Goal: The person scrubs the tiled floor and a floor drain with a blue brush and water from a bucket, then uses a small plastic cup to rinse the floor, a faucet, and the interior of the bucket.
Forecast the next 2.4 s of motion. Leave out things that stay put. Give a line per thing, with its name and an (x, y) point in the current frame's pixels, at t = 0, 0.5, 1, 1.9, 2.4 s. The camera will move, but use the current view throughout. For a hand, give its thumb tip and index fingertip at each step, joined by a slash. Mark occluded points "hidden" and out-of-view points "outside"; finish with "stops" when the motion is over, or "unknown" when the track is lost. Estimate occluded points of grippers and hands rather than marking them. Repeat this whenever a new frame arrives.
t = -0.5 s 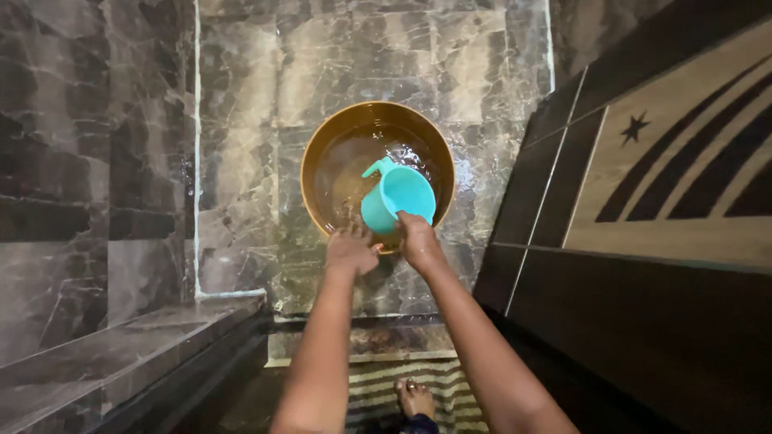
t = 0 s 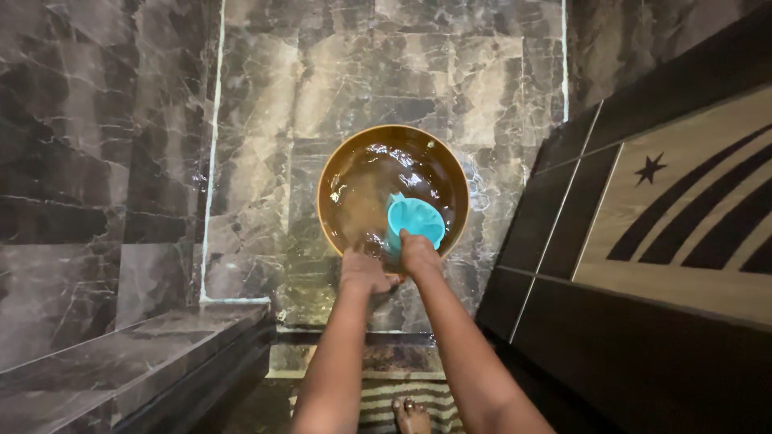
turquoise plastic cup: (414, 225) (406, 229) (397, 234) (386, 190) (361, 152)
left hand: (403, 280)/(381, 257) (400, 286)/(372, 276) (393, 290)/(371, 283) (379, 220)/(350, 187) (366, 208)/(341, 175)
right hand: (406, 241)/(400, 234) (400, 250)/(394, 242) (394, 264)/(389, 253) (408, 184)/(408, 173) (368, 190)/(361, 169)

